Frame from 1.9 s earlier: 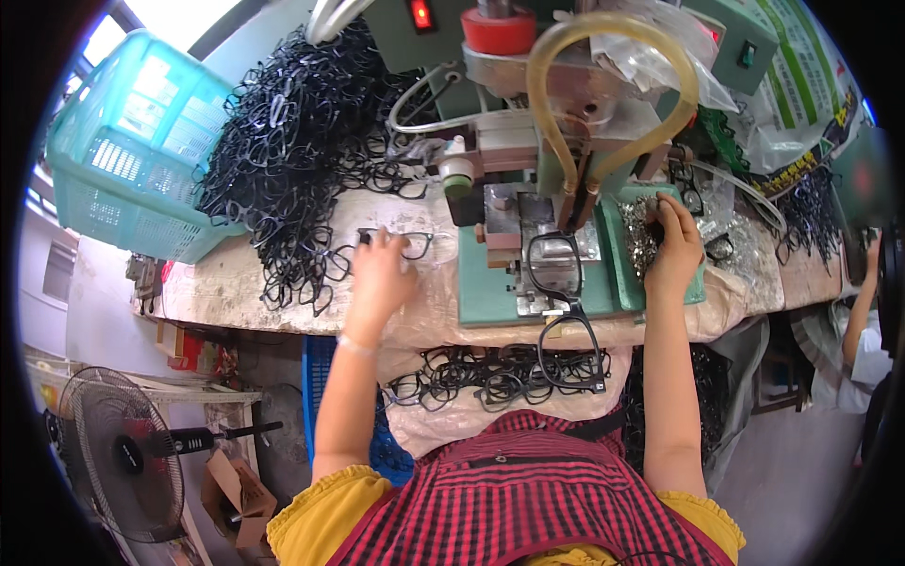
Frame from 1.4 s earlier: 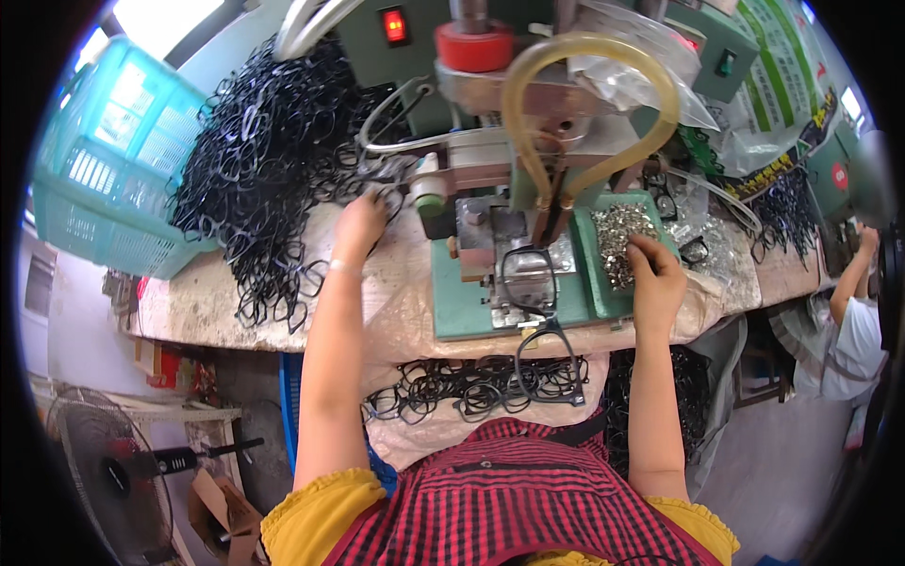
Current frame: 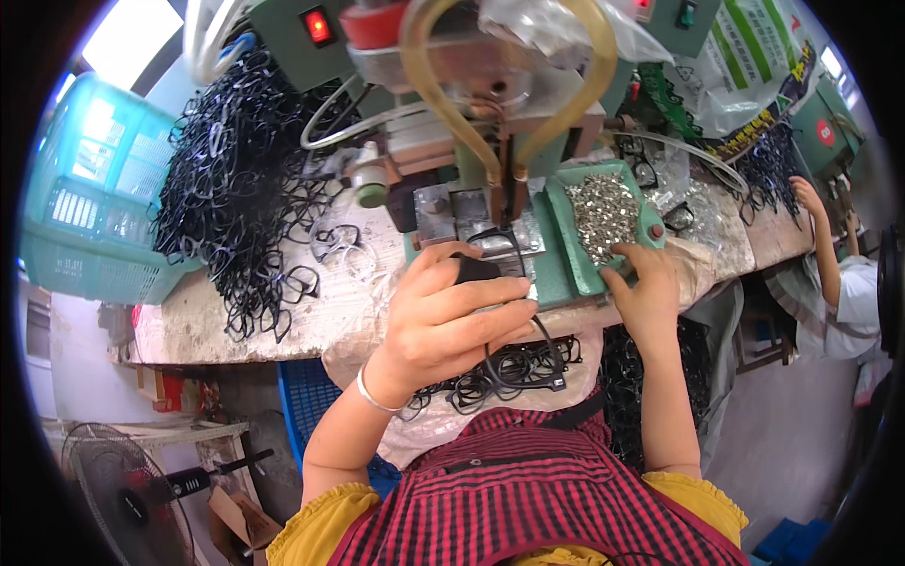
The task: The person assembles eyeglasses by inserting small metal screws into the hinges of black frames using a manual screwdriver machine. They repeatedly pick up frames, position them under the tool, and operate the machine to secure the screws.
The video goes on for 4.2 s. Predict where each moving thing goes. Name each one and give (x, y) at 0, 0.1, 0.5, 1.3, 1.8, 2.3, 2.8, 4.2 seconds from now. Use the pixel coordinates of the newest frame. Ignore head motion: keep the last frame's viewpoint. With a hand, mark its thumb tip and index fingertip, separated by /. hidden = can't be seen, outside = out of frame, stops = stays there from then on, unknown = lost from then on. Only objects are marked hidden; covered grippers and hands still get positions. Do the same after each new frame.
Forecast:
clear eyeglass frame: (353, 258) (353, 258) (353, 258) (353, 258) (267, 256) (301, 241) (300, 171) (513, 307)
left hand: (523, 327)/(528, 307) (523, 331)/(523, 310) (253, 293)/(238, 273) (326, 219)/(324, 208) (262, 277)/(296, 226) (316, 249)/(325, 211) (338, 173)/(331, 148) (425, 295)/(385, 264)
right hand: (612, 273)/(620, 252) (603, 245)/(610, 234) (614, 218)/(613, 209) (567, 218)/(568, 205) (513, 221)/(531, 177) (595, 218)/(599, 208) (599, 214)/(595, 205) (610, 224)/(615, 221)

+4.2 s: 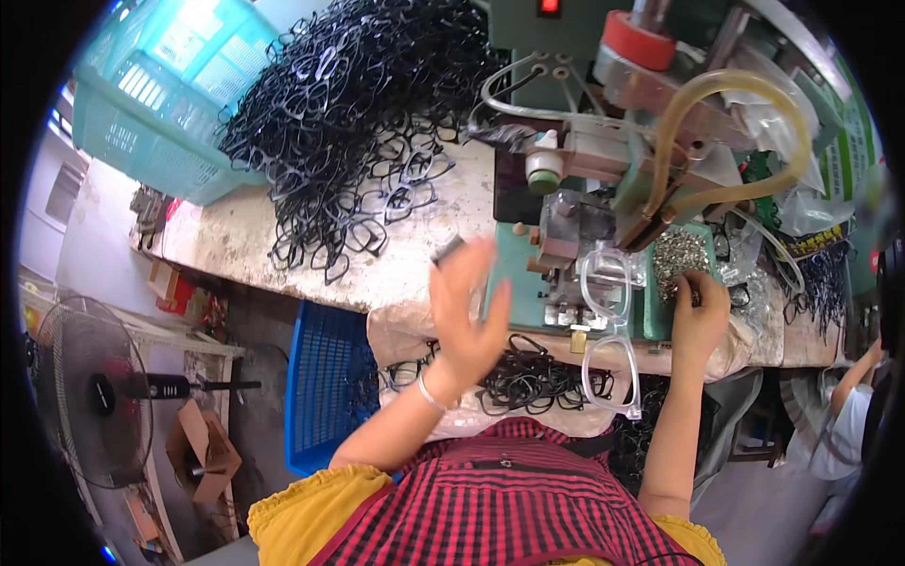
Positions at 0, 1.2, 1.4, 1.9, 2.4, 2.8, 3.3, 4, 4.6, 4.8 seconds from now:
clear eyeglass frame: (410, 184) (436, 197) (414, 197) (581, 335) (613, 327) (571, 401) stops
clear eyeglass frame: hidden hidden hidden hidden hidden hidden (431, 187) (524, 251) (608, 337) (614, 329)
left hand: (513, 289)/(492, 245) (433, 213)/(437, 210) (412, 205)/(420, 193) (603, 338)/(619, 330) (594, 362)/(611, 338) (424, 211)/(427, 209) (409, 193)/(411, 195) (479, 180)/(529, 161) (615, 269)/(645, 306) (620, 264)/(647, 301)
right hand: (684, 281)/(689, 281) (640, 246)/(665, 213) (633, 248)/(663, 210) (683, 265)/(705, 225) (678, 278)/(685, 276) (690, 264)/(694, 257) (699, 305)/(705, 299) (629, 246)/(657, 201) (685, 275)/(692, 266) (692, 272)/(696, 267)

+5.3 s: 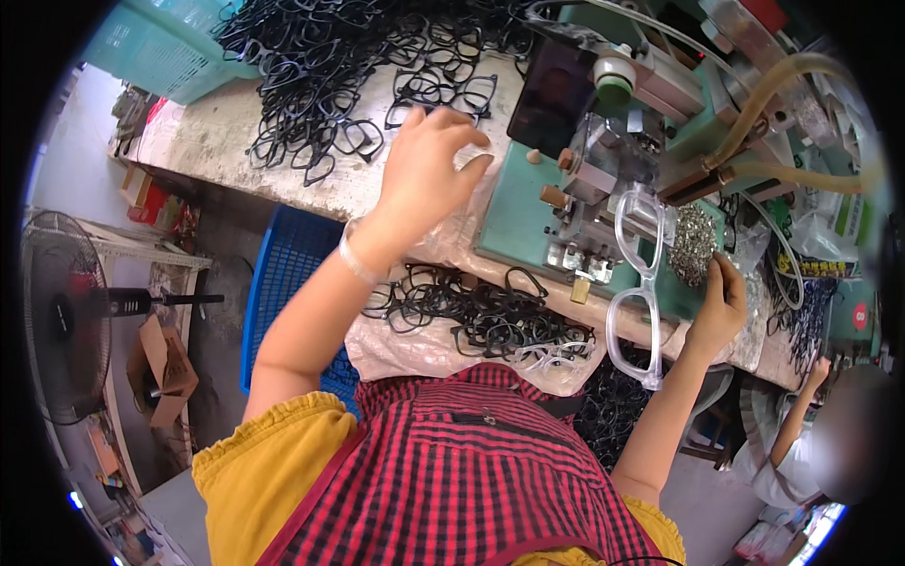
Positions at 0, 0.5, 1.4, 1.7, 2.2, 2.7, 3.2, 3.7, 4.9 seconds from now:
black eyeglass frame: hidden (447, 52) (540, 122) (538, 87) (642, 277) (639, 282) (639, 282) (639, 282) hidden
black eyeglass frame: hidden hidden hidden hidden hidden hidden (401, 131) (436, 149) (639, 280)
left hand: (483, 161)/(478, 144) (465, 50)/(440, 56) (537, 17)/(528, 76) (651, 51)/(614, 90) (653, 352)/(643, 342) (439, 124)/(435, 83) (391, 100)/(387, 110) (413, 108)/(409, 127) (612, 390)/(602, 344)
right hand: (714, 267)/(717, 256) (703, 233)/(706, 219) (661, 201)/(692, 172) (666, 206)/(695, 168) (685, 241)/(692, 236) (702, 254)/(706, 247) (704, 324)/(711, 319) (665, 200)/(691, 182) (700, 244)/(700, 234)

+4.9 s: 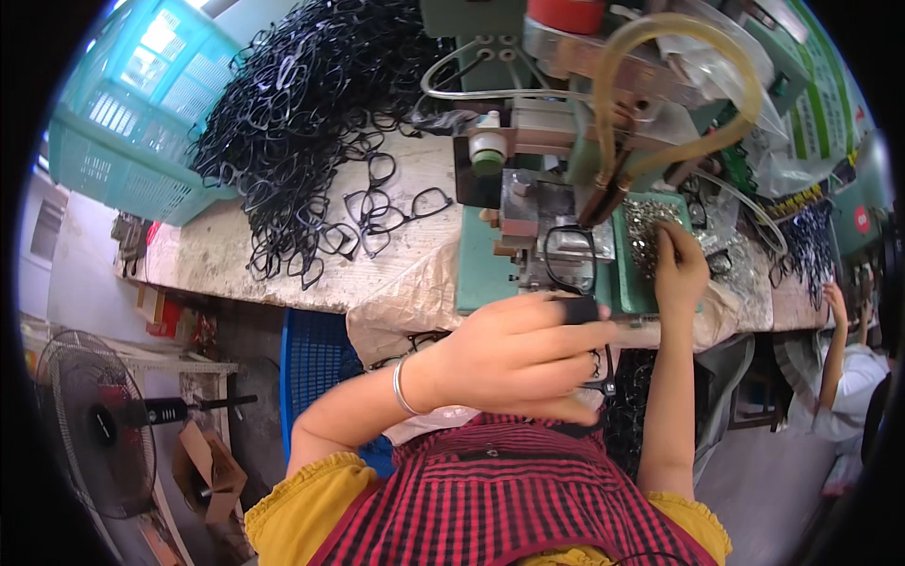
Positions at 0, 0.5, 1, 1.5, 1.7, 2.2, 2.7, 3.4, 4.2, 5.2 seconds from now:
black eyeglass frame: (407, 212) (407, 212) (401, 221) (438, 233) (498, 160) (582, 300) (576, 310) (576, 310) (576, 310) hidden
black eyeglass frame: hidden hidden hidden hidden hidden (378, 189) (378, 189) (382, 183) (404, 193) (536, 307)
left hand: (588, 404)/(561, 369) (366, 106)/(325, 83) (382, 228)/(378, 220) (317, 203)/(343, 223) (417, 93)/(416, 125) (616, 366)/(585, 359) (461, 198)/(407, 163) (403, 194)/(384, 196) (396, 195)/(409, 184) (556, 260)/(577, 291)
right hand: (665, 235)/(663, 226) (660, 231)/(662, 221) (675, 273)/(679, 262) (599, 222)/(626, 186) (595, 221)/(621, 174) (650, 245)/(658, 240) (665, 232)/(662, 229) (662, 254)/(666, 245) (597, 224)/(621, 184) (672, 235)/(677, 233)

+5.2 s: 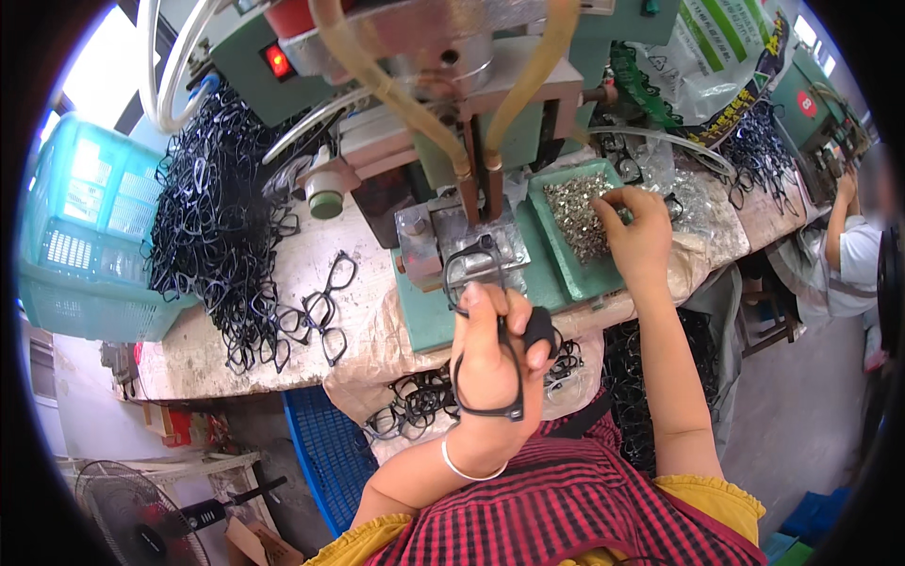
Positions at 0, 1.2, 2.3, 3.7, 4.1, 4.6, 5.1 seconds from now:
black eyeglass frame: (485, 325) (562, 302) hidden hidden hidden hidden hidden
black eyeglass frame: (330, 289) (335, 276) (507, 317) (509, 331) (509, 331) (509, 331) hidden
black eyeglass frame: (327, 328) (327, 328) (327, 328) (217, 335) (275, 244) (294, 253) (501, 325)
left hand: (468, 284)/(500, 307) (354, 285)/(350, 280) (501, 328)/(506, 319) (196, 336)/(208, 329) (289, 234)/(288, 239) (307, 261)/(334, 239) (515, 345)/(515, 324)
right hand: (606, 205)/(611, 202) (623, 242)/(624, 232) (585, 228)/(592, 211) (633, 248)/(634, 234) (514, 223)/(527, 188) (493, 256)/(510, 189) (600, 219)/(605, 210)

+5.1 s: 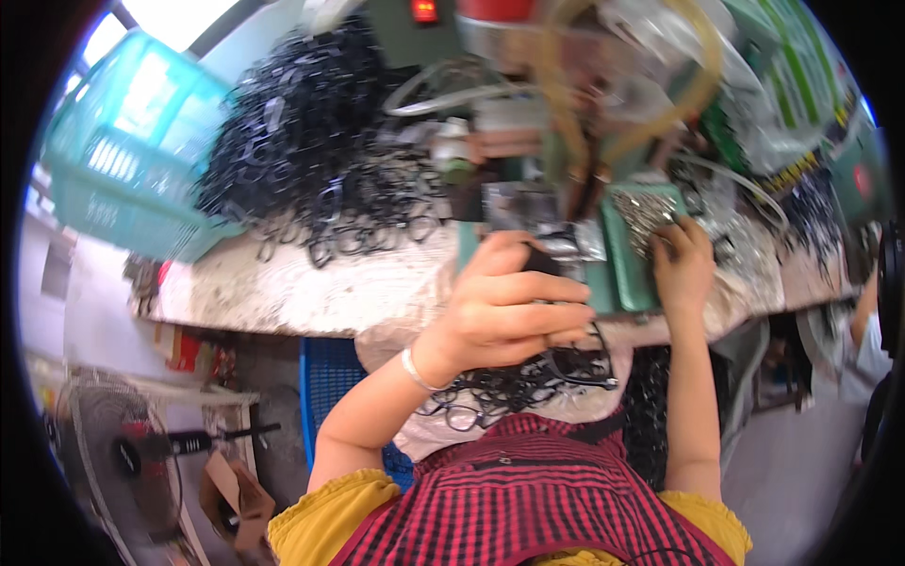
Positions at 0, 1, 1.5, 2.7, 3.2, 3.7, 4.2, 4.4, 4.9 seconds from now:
black eyeglass frame: hidden hidden hidden hidden hidden hidden (337, 203) (305, 148) (335, 259)
bunch of eyeglass frames: (502, 388) (502, 388) (502, 388) (502, 388) (637, 390) hidden hidden hidden hidden
left hand: (573, 335)/(580, 314) (377, 193)/(373, 191) (352, 144)/(340, 129) (498, 361)/(502, 325) (613, 412)/(608, 361) (481, 371)/(484, 356) (350, 209)/(349, 206) (262, 130)/(280, 138) (331, 239)/(367, 223)
right hand: (659, 240)/(665, 232) (683, 266)/(687, 258) (595, 220)/(612, 192) (676, 235)/(677, 228) (706, 242)/(706, 229) (673, 285)/(674, 271) (580, 221)/(597, 184) (581, 234)/(594, 188) (685, 293)/(690, 277)

